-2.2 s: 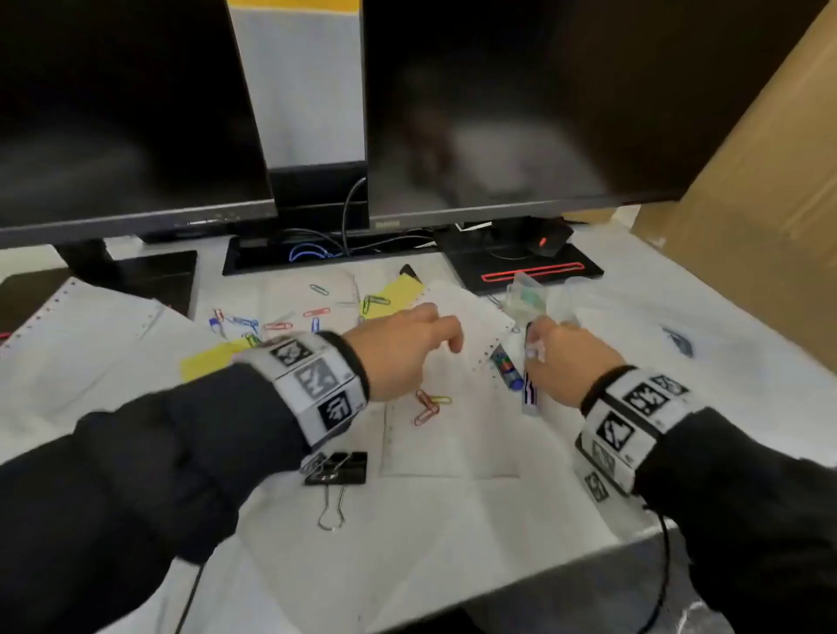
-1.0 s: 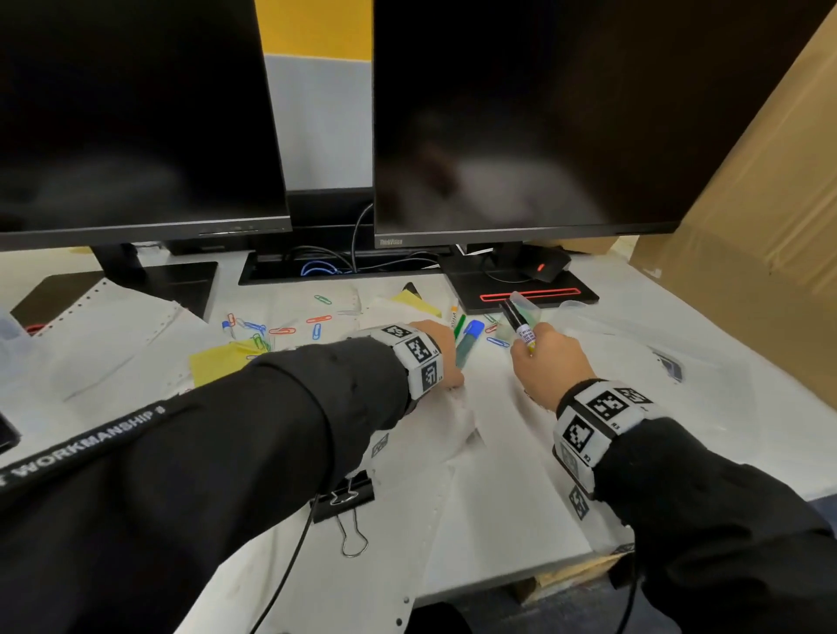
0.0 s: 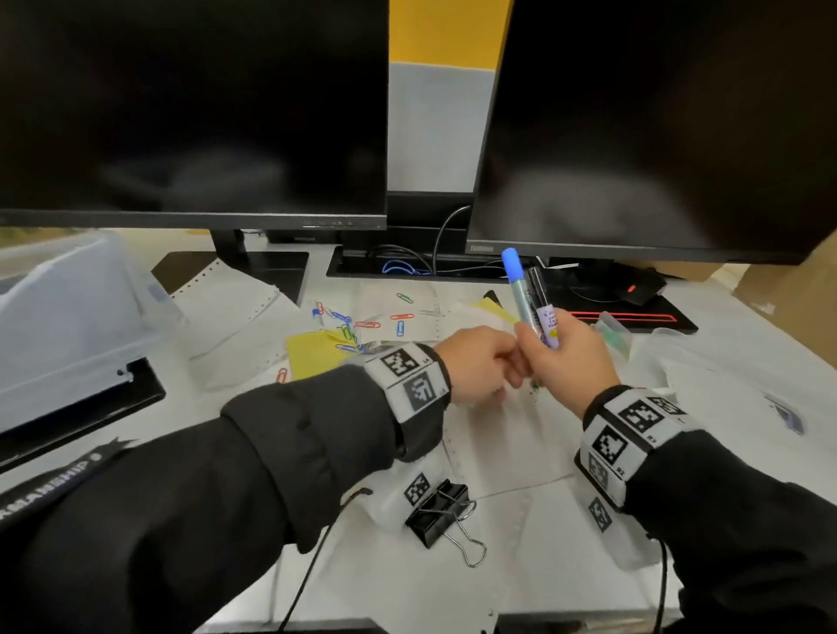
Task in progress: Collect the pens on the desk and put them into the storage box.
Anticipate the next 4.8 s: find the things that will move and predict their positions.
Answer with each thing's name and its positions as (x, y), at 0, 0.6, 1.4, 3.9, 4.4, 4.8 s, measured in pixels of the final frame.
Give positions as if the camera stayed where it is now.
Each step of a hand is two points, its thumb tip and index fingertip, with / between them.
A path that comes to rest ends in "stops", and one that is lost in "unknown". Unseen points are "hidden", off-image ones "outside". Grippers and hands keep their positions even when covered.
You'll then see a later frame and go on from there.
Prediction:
black marker with white label: (545, 314) (506, 304) (516, 301) hidden hidden hidden
grey-green marker with blue cap: (522, 293) (480, 284) (493, 285) hidden hidden (154, 339)
yellow marker with blue cap: hidden (391, 351) (393, 312) hidden hidden hidden
left hand: (505, 363)/(525, 375) (396, 358)/(377, 356) (364, 286)/(351, 338) unknown
right hand: (520, 323)/(529, 341) (476, 305)/(493, 318) (474, 301)/(506, 333) unknown

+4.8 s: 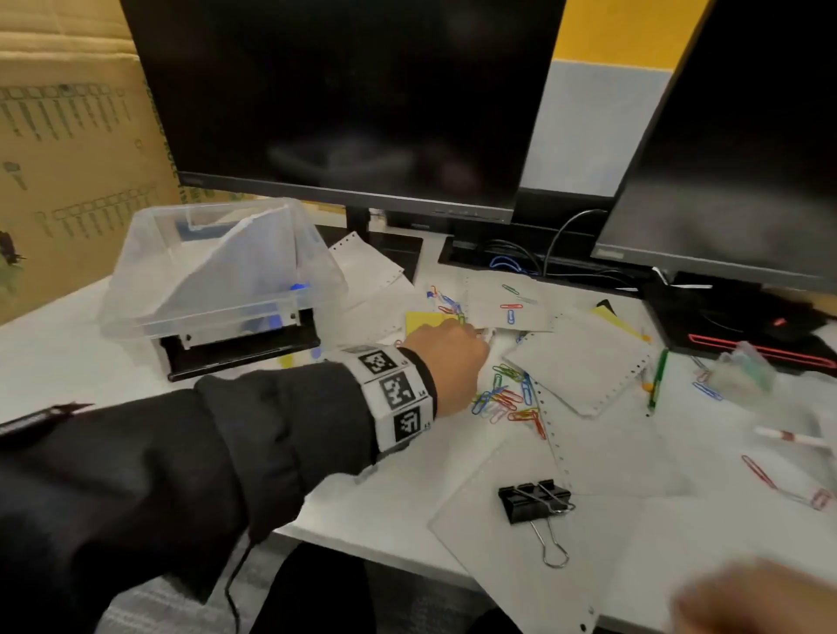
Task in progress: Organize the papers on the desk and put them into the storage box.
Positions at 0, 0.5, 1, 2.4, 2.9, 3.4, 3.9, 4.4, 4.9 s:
white perforated paper sheets: (582, 359) (580, 347) (574, 352) (682, 316) (686, 311) (669, 302) (669, 312) (656, 318) (679, 312)
white perforated paper sheet: (612, 447) (612, 447) (612, 447) (612, 447) (587, 401) (642, 312) (656, 332) (668, 323) (693, 315)
white perforated paper sheet: (530, 529) (530, 529) (530, 529) (530, 529) (530, 529) (530, 529) (534, 536) (552, 490) (578, 433)
large black binder clip: (534, 502) (534, 502) (534, 502) (534, 502) (534, 502) (534, 502) (534, 502) (545, 480) (566, 450)

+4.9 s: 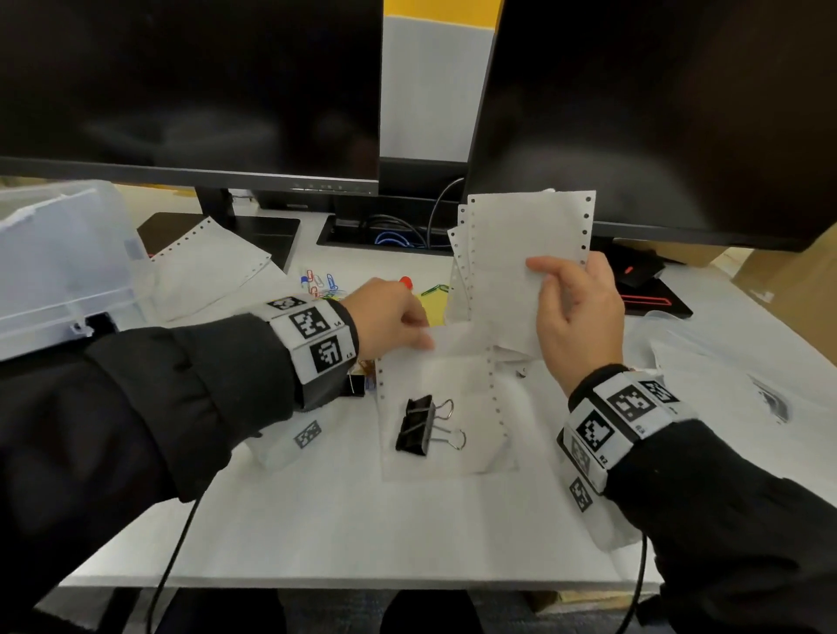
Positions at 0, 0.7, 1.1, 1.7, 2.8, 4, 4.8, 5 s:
white perforated paper sheets: (526, 271) (511, 264) (431, 274) (445, 294) (423, 254) (409, 220) (417, 217) (412, 213)
white perforated paper sheet: (442, 403) (502, 265) hidden hidden hidden hidden hidden hidden
overlapping white perforated sheets: (216, 272) (216, 272) (216, 272) (216, 272) (216, 272) (192, 261) (219, 267) (231, 264)
large black binder clip: (417, 425) (404, 412) stops
left hand: (436, 336)/(429, 327) (500, 279)/(473, 255) (428, 261)/(387, 166) (430, 282)/(443, 257) (392, 271)/(387, 241) (268, 320)/(214, 282) (227, 318)/(212, 308) (220, 304)/(205, 271)
right hand: (552, 272)/(534, 259) (521, 286)/(598, 218) (601, 378)/(660, 329) (614, 366)/(631, 329) (450, 298)/(447, 280) (439, 281)/(414, 247) (445, 277)/(420, 240) (444, 272)/(419, 235)

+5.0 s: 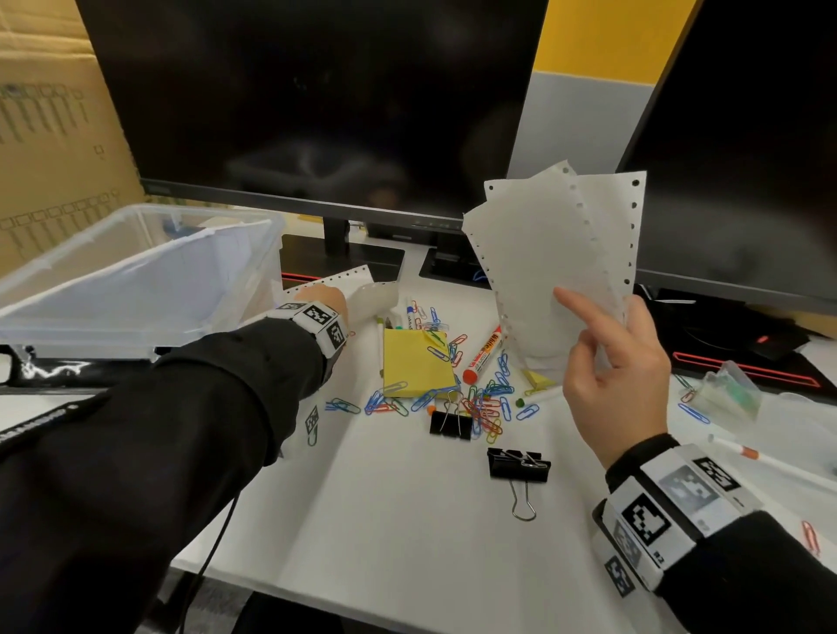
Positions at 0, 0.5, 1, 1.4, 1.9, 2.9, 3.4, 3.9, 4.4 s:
white perforated paper sheets: (556, 268) (573, 275) (577, 288) (525, 305) (530, 300) (524, 379) (578, 360) (561, 381) (557, 385)
overlapping white perforated sheets: (351, 290) (388, 272) (439, 187) (524, 287) (544, 307) hidden hidden hidden hidden
left hand: (336, 325)/(325, 293) (352, 308)/(352, 281) (439, 218)/(449, 195) (500, 312)/(457, 264) (517, 332)/(506, 278) (506, 275)/(513, 275) (588, 291)/(594, 286) (546, 282)/(570, 301) (535, 272)/(560, 294)
right hand: (586, 331)/(557, 289) (589, 340)/(575, 285) (600, 342)/(667, 261) (584, 322)/(644, 263) (564, 345)/(600, 279) (552, 342)/(588, 282) (615, 340)/(661, 282) (594, 345)/(654, 293) (622, 342)/(635, 310)

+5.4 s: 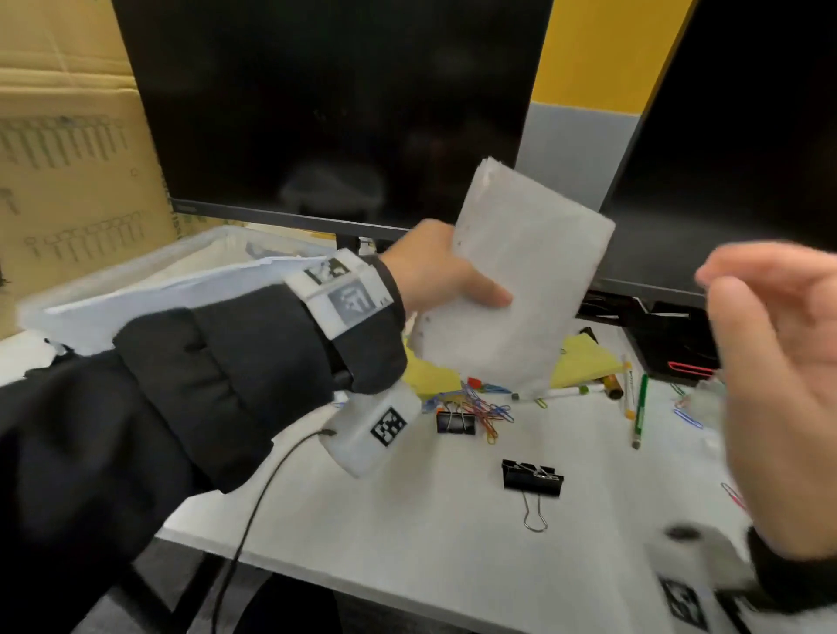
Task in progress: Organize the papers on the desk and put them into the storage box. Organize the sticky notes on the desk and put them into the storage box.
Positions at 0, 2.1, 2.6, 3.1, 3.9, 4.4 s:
yellow sticky note pad: (429, 376) (429, 376) (429, 376) (429, 376) (479, 366) (479, 333)
yellow sticky note pad: (582, 361) (582, 361) (582, 361) (582, 361) (562, 368) (568, 328)

